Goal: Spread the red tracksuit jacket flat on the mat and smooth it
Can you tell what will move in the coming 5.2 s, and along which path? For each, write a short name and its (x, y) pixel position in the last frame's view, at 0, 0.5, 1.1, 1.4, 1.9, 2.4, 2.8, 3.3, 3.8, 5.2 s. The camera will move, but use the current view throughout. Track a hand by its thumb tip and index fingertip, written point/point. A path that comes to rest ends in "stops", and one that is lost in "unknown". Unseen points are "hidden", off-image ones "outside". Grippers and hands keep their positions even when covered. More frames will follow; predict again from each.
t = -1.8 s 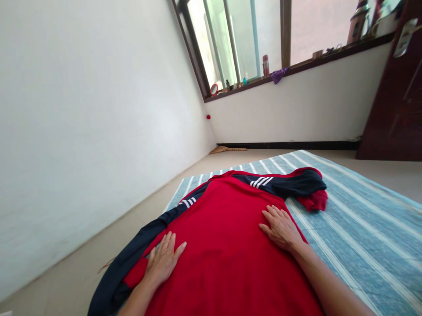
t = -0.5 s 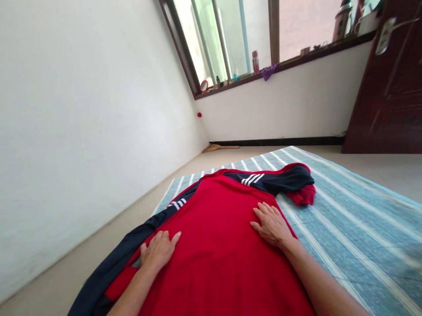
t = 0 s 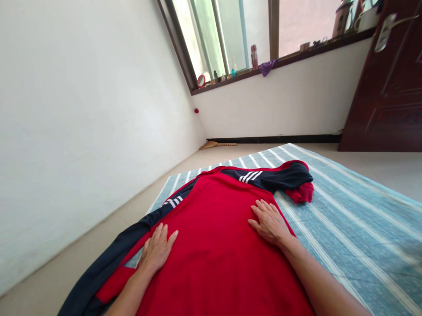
red and navy tracksuit jacket: (212, 232) (212, 231) (211, 229) (210, 229) (220, 233) (213, 223) (212, 218) (205, 223) (216, 222) (193, 239)
left hand: (174, 235)/(171, 228) (173, 235)/(170, 227) (172, 234)/(168, 227) (172, 232)/(165, 226) (215, 207)/(210, 200) (247, 190)/(244, 186) (243, 190)/(239, 185) (243, 191)/(239, 187) (208, 191)/(206, 188) (210, 199)/(208, 192)
right hand: (250, 220)/(250, 208) (250, 220)/(250, 208) (249, 219)/(250, 207) (249, 219)/(250, 207) (249, 219)/(250, 206) (249, 218)/(249, 205) (250, 219)/(249, 206) (249, 221)/(250, 209) (250, 222)/(251, 210) (187, 190)/(189, 186)

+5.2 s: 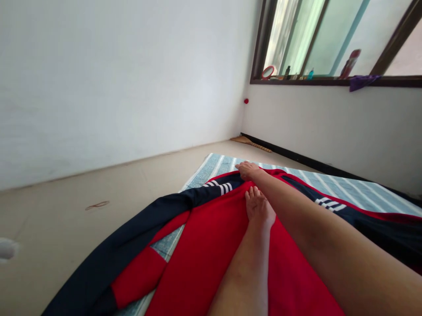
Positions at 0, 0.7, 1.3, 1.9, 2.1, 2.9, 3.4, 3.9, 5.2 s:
red and navy tracksuit jacket: (228, 237) (234, 236) (273, 239) (272, 242) (271, 242) (268, 241) (269, 242) (273, 240) (274, 241)
right hand: (237, 174)/(238, 170) (250, 171)/(247, 169) (258, 173)/(254, 168) (259, 175)/(256, 164) (265, 173)/(263, 169) (281, 177)/(285, 176) (290, 170)/(286, 166) (294, 213)/(288, 217) (288, 196)/(288, 205)

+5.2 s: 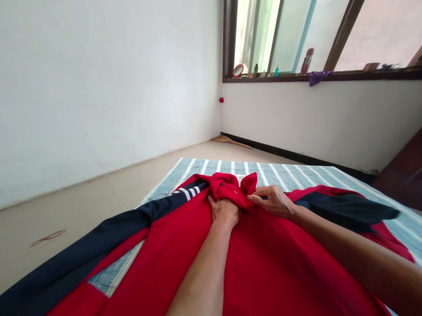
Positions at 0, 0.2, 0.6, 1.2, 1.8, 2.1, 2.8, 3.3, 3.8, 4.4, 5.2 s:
red and navy tracksuit jacket: (241, 246) (241, 247) (240, 243) (238, 240) (238, 240) (236, 237) (238, 236) (237, 237) (238, 240) (236, 243) (228, 244)
right hand: (249, 198)/(252, 206) (248, 209)/(248, 203) (263, 163)/(257, 158) (272, 174)/(276, 181) (282, 174)/(288, 176) (331, 190)/(338, 192) (319, 186)/(316, 183) (264, 196)/(267, 185) (250, 188)/(254, 178) (231, 188)/(234, 181) (216, 196)/(216, 187)

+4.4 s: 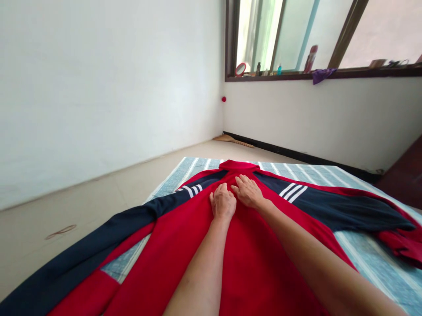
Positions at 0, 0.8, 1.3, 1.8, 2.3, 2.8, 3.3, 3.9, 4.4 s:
red and navy tracksuit jacket: (236, 239) (228, 239) (221, 237) (224, 238) (223, 239) (225, 240) (225, 241) (225, 244) (226, 246)
left hand: (228, 192)/(227, 183) (214, 190)/(214, 182) (205, 182)/(199, 177) (199, 178)/(202, 176) (200, 186)/(197, 180) (196, 182)/(200, 178) (211, 189)/(216, 185) (177, 194)/(177, 190) (161, 198)/(157, 201)
right hand: (232, 186)/(235, 180) (217, 194)/(218, 185) (214, 194)/(217, 185) (214, 194)/(217, 185) unknown

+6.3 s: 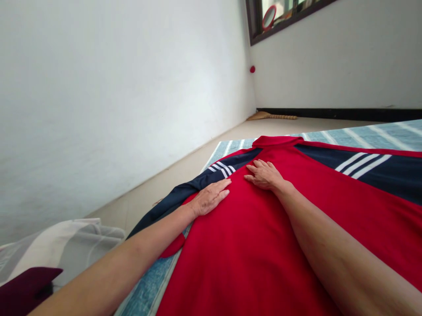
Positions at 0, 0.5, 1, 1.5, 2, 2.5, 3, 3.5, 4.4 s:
red and navy tracksuit jacket: (269, 221) (268, 221) (269, 222) (266, 232) (268, 226) (268, 226) (267, 229) (265, 230) (265, 235)
left hand: (228, 192)/(233, 183) (237, 197)/(235, 184) (231, 213)/(226, 196) (224, 218)/(225, 203) (207, 195)/(203, 202) (205, 195)/(201, 198) (201, 198)/(200, 194) (197, 207)/(205, 197) (219, 205)/(214, 191)
right hand: (244, 175)/(246, 169) (244, 175)/(246, 168) (244, 176)/(246, 168) (224, 188)/(225, 183) (210, 205)/(215, 195) (208, 205)/(215, 195) (203, 215)/(206, 200) (195, 223)/(202, 202) (261, 233)/(267, 203)

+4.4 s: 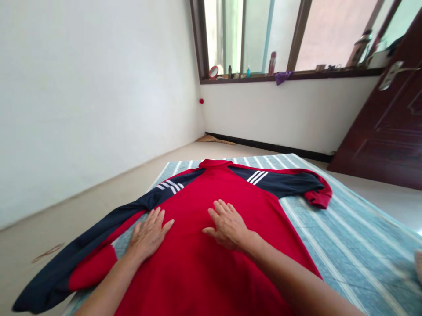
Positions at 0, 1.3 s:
red and navy tracksuit jacket: (208, 239) (221, 253)
left hand: (168, 225)/(163, 214) (175, 236)/(167, 225)
right hand: (202, 231)/(208, 211) (263, 221)/(266, 207)

